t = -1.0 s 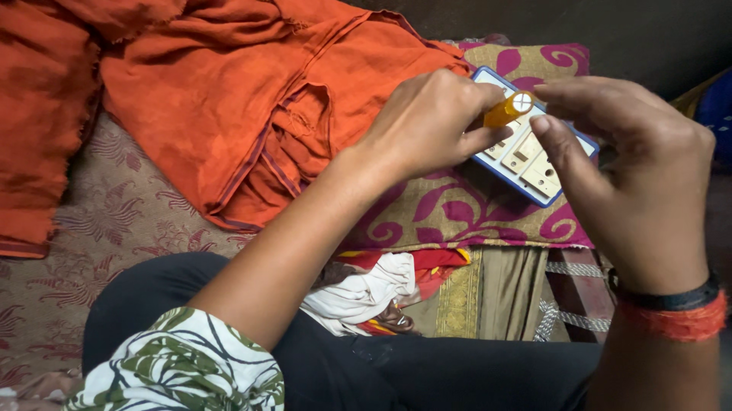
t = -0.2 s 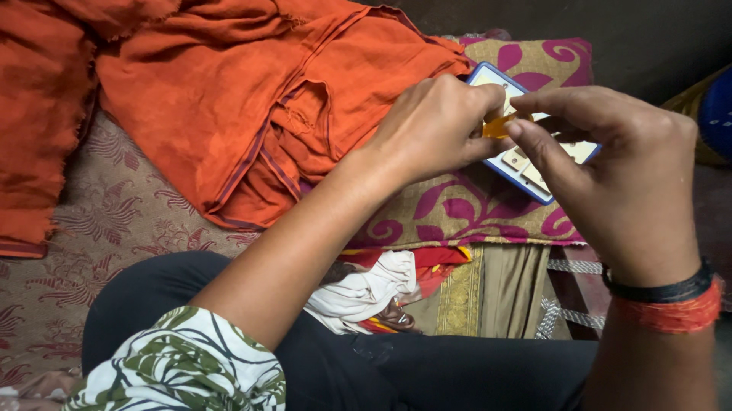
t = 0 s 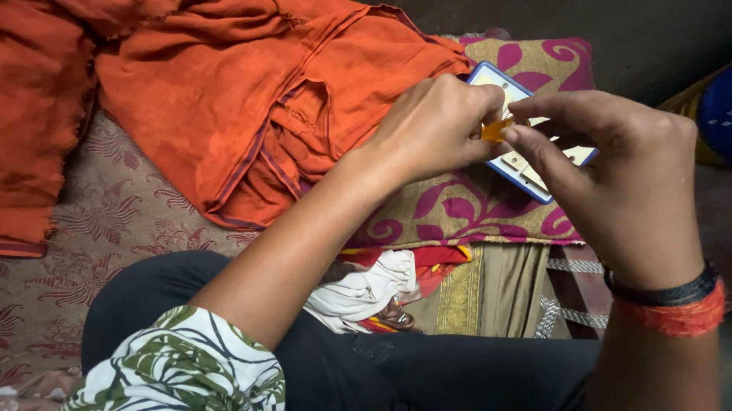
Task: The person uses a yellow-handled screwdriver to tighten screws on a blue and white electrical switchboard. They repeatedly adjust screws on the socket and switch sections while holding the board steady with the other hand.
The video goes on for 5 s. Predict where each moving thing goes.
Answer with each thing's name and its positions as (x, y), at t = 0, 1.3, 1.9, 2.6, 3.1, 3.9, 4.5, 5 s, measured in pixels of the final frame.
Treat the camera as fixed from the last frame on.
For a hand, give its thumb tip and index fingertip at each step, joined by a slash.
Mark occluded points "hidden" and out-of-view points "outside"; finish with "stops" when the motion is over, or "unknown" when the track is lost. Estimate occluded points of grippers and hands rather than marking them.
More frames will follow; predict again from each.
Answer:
left hand: (504, 142)/(489, 115) (499, 139)/(490, 111) (490, 146)/(500, 124) (498, 147)/(512, 121) (502, 142)/(505, 118) (498, 139)/(497, 116) (504, 143)/(501, 114) (504, 146)/(513, 112)
right hand: (514, 130)/(526, 104) (511, 124)/(523, 98) (527, 139)/(518, 109) (521, 135)/(515, 101) (520, 125)/(518, 99) (517, 138)/(515, 96) (517, 130)/(523, 92) (516, 123)/(517, 94)

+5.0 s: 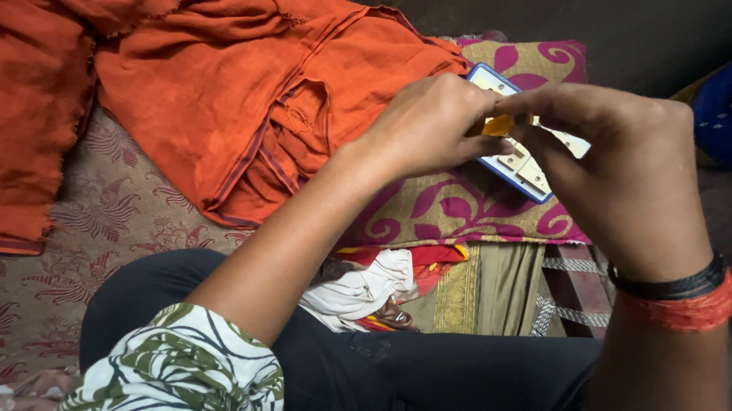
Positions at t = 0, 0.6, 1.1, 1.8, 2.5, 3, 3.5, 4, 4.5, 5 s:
left hand: (502, 147)/(511, 113) (505, 136)/(501, 109) (502, 145)/(497, 118) (494, 147)/(499, 121) (498, 142)/(508, 112) (507, 146)/(495, 118) (507, 136)/(491, 104) (510, 136)/(497, 113) (506, 137)/(499, 112) (502, 136)/(501, 108)
right hand: (513, 124)/(515, 95) (512, 121)/(523, 87) (511, 124)/(508, 97) (519, 135)/(513, 103) (517, 126)/(511, 94) (513, 114)/(526, 91) (516, 111)/(537, 96) (509, 119)/(530, 96) (505, 128)/(527, 95) (524, 122)/(523, 87)

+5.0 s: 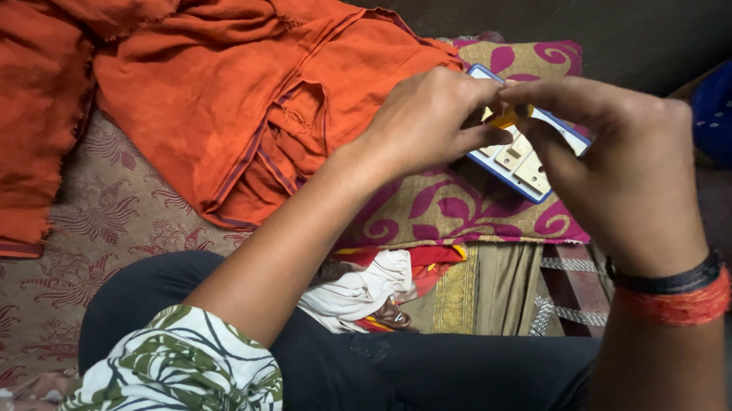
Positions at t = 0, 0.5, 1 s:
yellow-handled screwdriver: (506, 116) (489, 121) (485, 131)
left hand: (499, 135)/(497, 107) (493, 144)/(494, 112) (507, 142)/(482, 115)
right hand: (520, 120)/(519, 86) (508, 122)/(512, 98) (503, 126)/(523, 109)

